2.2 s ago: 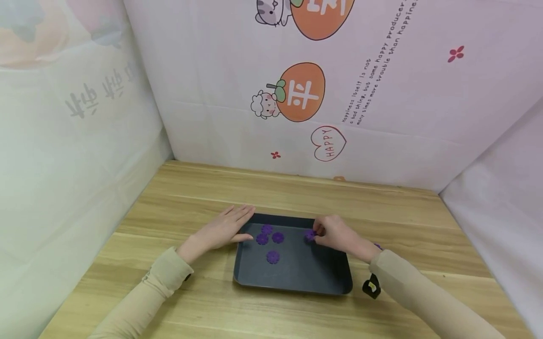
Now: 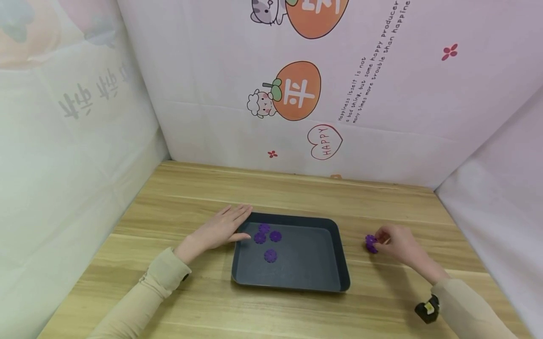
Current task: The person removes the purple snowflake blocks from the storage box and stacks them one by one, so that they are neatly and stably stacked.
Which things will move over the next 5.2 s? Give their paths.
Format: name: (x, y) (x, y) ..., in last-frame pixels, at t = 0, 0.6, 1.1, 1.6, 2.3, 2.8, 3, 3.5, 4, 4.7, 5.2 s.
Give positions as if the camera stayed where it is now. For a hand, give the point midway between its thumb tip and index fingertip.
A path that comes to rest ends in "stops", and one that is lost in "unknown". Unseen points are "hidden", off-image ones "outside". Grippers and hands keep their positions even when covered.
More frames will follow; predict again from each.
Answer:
right hand: (380, 244) (384, 248) (383, 248) (382, 248) (383, 247) (374, 242) (368, 238) (349, 234) (329, 232) (303, 233) (291, 236)

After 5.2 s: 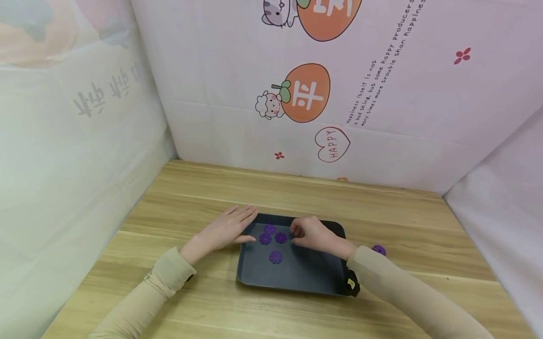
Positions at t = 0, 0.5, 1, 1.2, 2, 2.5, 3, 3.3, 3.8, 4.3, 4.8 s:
purple snowflake block: (281, 238) (281, 238) (281, 238) (281, 238) (281, 237) (281, 236) (280, 237) (280, 238) (282, 239) (285, 240) (299, 239)
right hand: (297, 237) (292, 239) (290, 238) (289, 237) (289, 238) (288, 237) (288, 237) (288, 238) (289, 239) (294, 240) (308, 239)

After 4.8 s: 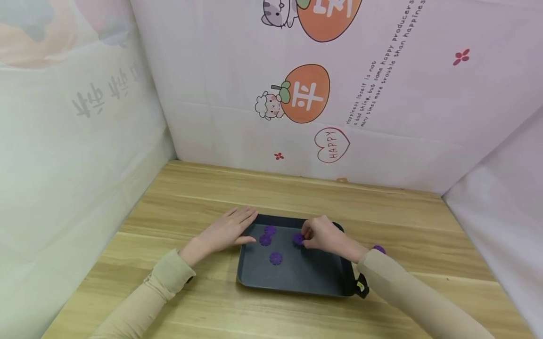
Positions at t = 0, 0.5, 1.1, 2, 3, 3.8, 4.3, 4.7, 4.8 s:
purple snowflake block: (299, 240) (315, 236) (338, 231) (368, 240) (379, 249) stops
right hand: (308, 240) (326, 237) (348, 235) (378, 244) (389, 253) stops

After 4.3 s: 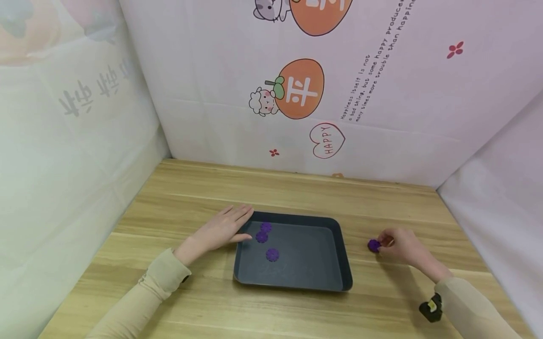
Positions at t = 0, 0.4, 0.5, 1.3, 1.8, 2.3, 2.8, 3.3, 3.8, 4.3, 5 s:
right hand: (385, 248) (387, 245) (386, 245) (363, 236) (341, 238) (324, 242) (309, 247) (293, 249) (285, 252) (280, 253) (279, 254)

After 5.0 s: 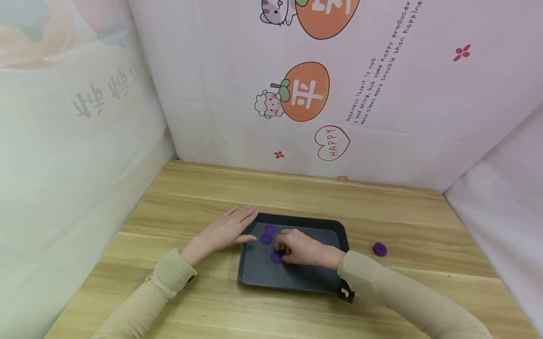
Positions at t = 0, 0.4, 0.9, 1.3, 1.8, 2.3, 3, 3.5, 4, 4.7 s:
purple snowflake block: (277, 256) (276, 257) (277, 257) (278, 258) (286, 255) (301, 253) (308, 254) (322, 243) (339, 236) (361, 238)
right hand: (284, 255) (284, 255) (285, 256) (286, 257) (294, 253) (310, 253) (317, 253) (332, 244) (349, 239) (371, 241)

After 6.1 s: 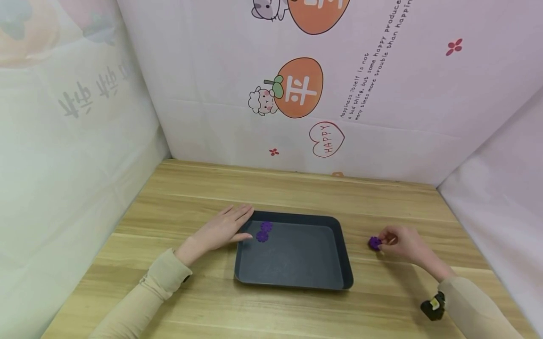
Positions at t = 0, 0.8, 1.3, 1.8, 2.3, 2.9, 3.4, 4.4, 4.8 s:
right hand: (385, 246) (386, 246) (385, 245) (380, 246) (377, 246) (376, 246) (379, 243) (349, 223) (327, 222)

